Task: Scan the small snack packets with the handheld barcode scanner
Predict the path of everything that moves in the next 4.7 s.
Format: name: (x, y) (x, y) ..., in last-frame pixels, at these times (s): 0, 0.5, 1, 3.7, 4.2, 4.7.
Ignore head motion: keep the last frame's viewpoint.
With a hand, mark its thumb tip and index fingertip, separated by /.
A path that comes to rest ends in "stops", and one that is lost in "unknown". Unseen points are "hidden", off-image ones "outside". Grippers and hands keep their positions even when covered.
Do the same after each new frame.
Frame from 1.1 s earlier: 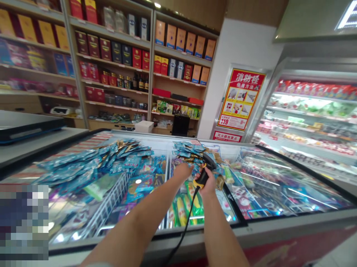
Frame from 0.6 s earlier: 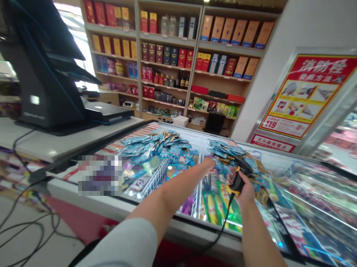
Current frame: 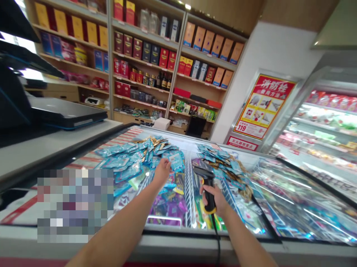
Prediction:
black and yellow barcode scanner: (208, 188) (204, 191) (206, 193) hidden (219, 180) (208, 182)
left hand: (171, 163)/(170, 163) (172, 163)/(171, 163) (174, 164)/(174, 164) (178, 175)/(178, 173) stops
right hand: (205, 185)/(202, 186) (200, 189)/(200, 194) (201, 190)/(200, 196) unknown

